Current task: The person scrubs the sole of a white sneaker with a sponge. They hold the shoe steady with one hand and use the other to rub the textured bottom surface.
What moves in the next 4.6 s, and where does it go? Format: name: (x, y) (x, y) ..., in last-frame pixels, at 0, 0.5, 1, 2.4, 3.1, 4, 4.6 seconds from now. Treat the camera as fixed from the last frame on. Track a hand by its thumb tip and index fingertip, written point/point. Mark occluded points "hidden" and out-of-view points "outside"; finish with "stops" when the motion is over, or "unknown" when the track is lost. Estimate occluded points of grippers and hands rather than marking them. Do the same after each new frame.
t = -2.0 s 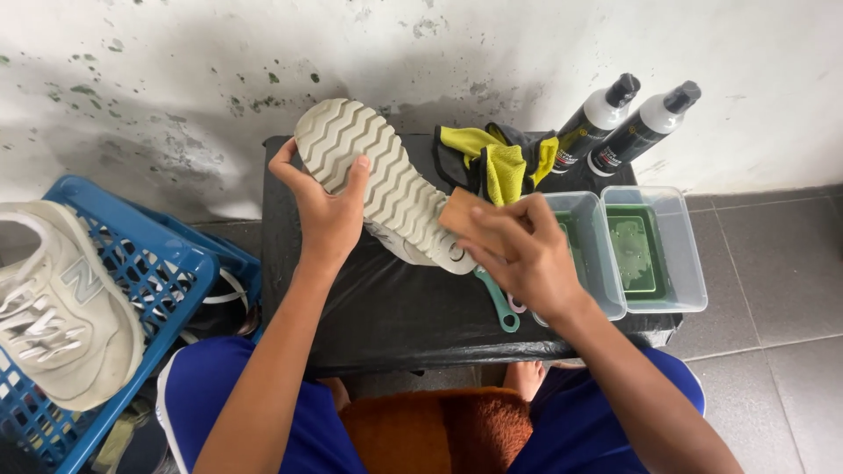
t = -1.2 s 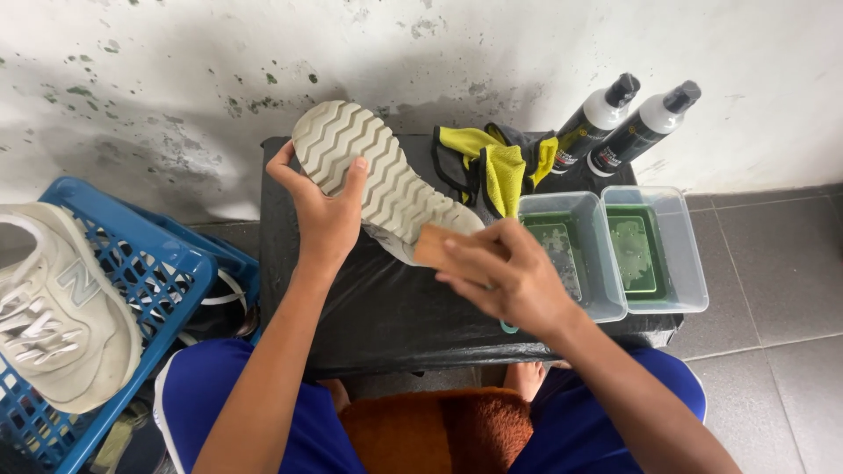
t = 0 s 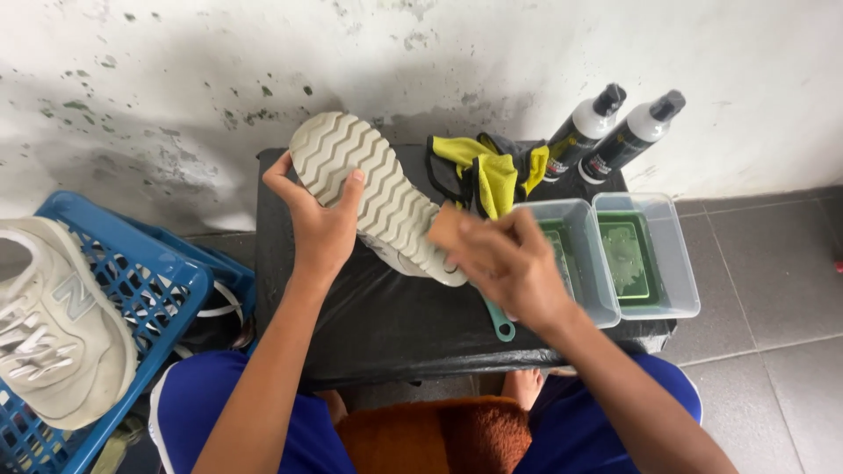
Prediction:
tan block scrubbing brush: (462, 240) (466, 236) (460, 243) (470, 240) (465, 246) (477, 232) (461, 248)
left hand: (356, 172)/(302, 151) (354, 173)/(302, 152) (356, 171)/(303, 150) (348, 167)/(296, 146) (351, 169)/(299, 149) (371, 181)/(297, 145) (373, 181)/(295, 141)
right hand: (452, 266)/(459, 234) (454, 260)/(463, 225) (450, 268)/(458, 234) (459, 262)/(468, 232) (453, 267)/(463, 235) (465, 252)/(480, 221) (449, 272)/(460, 238)

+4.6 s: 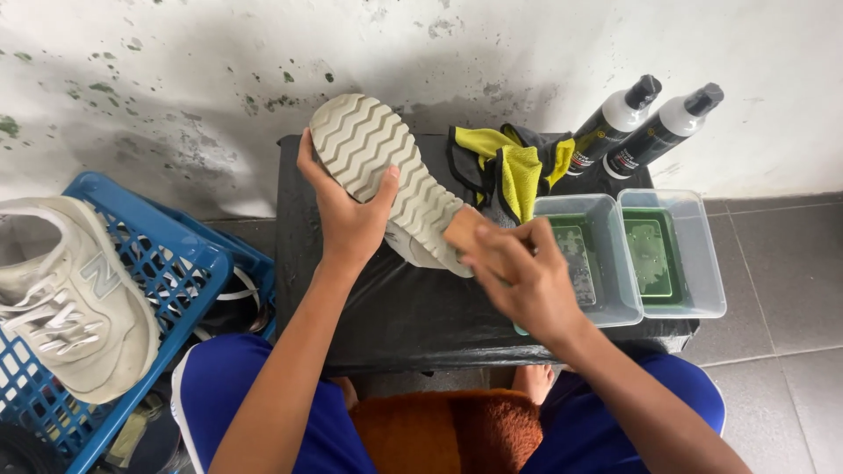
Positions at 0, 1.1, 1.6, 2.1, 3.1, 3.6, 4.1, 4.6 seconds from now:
tan block scrubbing brush: (478, 241) (470, 262) (475, 243) (485, 238) (485, 240) (462, 270) (491, 232) (487, 235)
right hand: (465, 265)/(478, 231) (456, 289)/(466, 251) (465, 267)/(479, 236) (469, 260)/(484, 228) (472, 260)/(484, 230) (450, 299)/(463, 266) (477, 250)/(492, 221) (473, 256)/(493, 225)

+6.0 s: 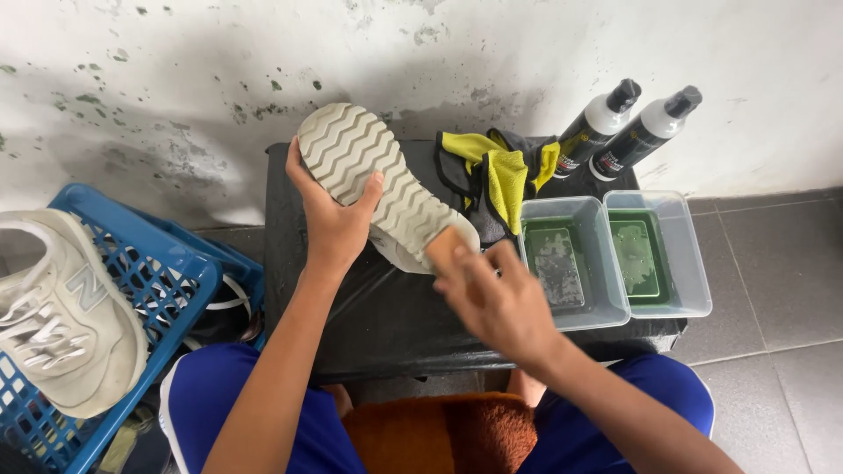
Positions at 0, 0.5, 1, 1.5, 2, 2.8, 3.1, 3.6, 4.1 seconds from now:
tan block scrubbing brush: (454, 263) (473, 246) (451, 274) (459, 259) (477, 238) (448, 259) (446, 261) (471, 232) (445, 264)
left hand: (374, 175)/(300, 136) (373, 171)/(304, 132) (372, 174)/(304, 135) (387, 183)/(310, 130) (392, 183)/(311, 132) stops
right hand: (440, 288)/(459, 255) (452, 266)/(476, 241) (439, 303)/(456, 267) (450, 282)/(460, 248) (463, 257)/(478, 224) (437, 287)/(445, 248) (435, 290)/(444, 252) (459, 252)/(471, 217) (437, 292)/(440, 254)

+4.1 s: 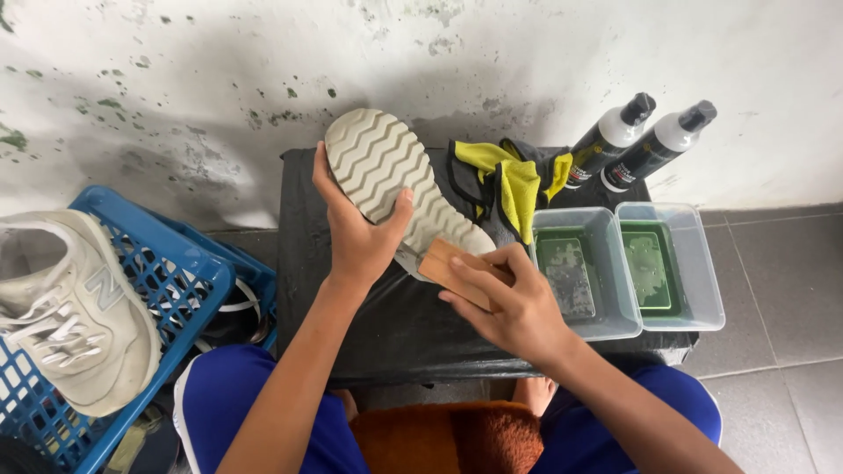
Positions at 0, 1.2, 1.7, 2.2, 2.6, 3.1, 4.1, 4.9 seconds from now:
tan block scrubbing brush: (456, 271) (487, 230) (461, 269) (489, 232) (487, 228) (457, 267) (452, 269) (481, 232)
right hand: (447, 299)/(451, 262) (478, 252)/(488, 217) (452, 298)/(457, 260) (477, 252)/(491, 215) (472, 250)/(487, 214) (450, 295)/(455, 257) (445, 301)/(449, 261) (468, 257)/(481, 222)

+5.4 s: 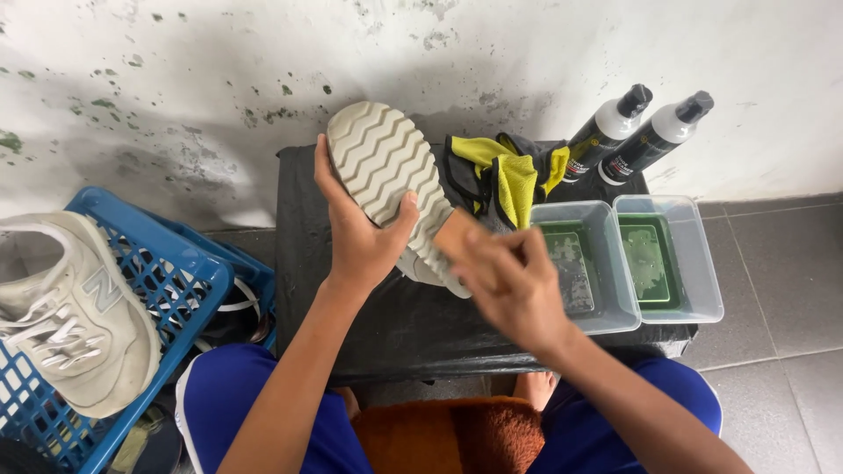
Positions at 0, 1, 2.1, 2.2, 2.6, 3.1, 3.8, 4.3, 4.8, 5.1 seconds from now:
tan block scrubbing brush: (469, 248) (477, 244) (473, 250) (497, 232) (475, 259) (493, 234) (497, 236) (483, 257) (470, 272) (469, 275)
left hand: (410, 196)/(324, 136) (404, 193)/(319, 139) (401, 195)/(319, 143) (403, 195)/(318, 141) (398, 193)/(314, 140) stops
right hand: (456, 271)/(466, 234) (466, 265)/(475, 231) (463, 274)/(471, 242) (482, 249)/(496, 220) (465, 279)/(471, 247) (481, 252)/(494, 220) (479, 253)/(497, 223) (468, 280)/(482, 253) (461, 296)/(471, 262) (461, 300)/(471, 265)

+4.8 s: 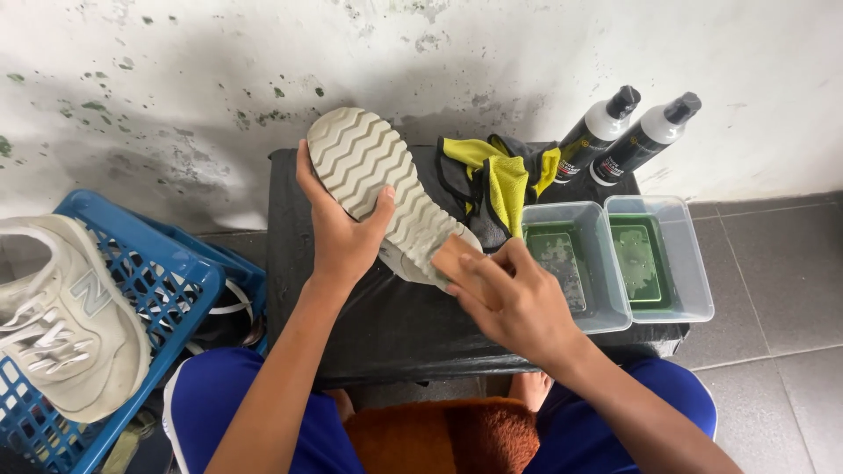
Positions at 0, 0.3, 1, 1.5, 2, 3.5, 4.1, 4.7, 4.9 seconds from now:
white sneaker: (386, 198) (388, 198) (388, 196) (389, 196) (386, 196) (388, 195) (390, 201) (399, 208) (401, 206)
tan block scrubbing brush: (465, 270) (464, 272) (461, 277) (490, 238) (468, 265) (487, 240) (479, 244) (472, 238) (459, 260)
left hand: (388, 191)/(306, 141) (389, 191)/(307, 140) (390, 190)/(307, 138) (389, 188)/(305, 138) (389, 189)/(307, 138) (387, 184)/(314, 133) (380, 177)/(331, 139) (395, 189)/(337, 150) (400, 193)/(339, 150)
right hand: (456, 294)/(466, 260) (456, 298)/(466, 263) (452, 304)/(462, 269) (475, 256)/(491, 226) (459, 291)/(467, 257) (471, 260)/(490, 233) (465, 268)/(480, 231) (457, 262)/(467, 229) (448, 286)/(457, 250)

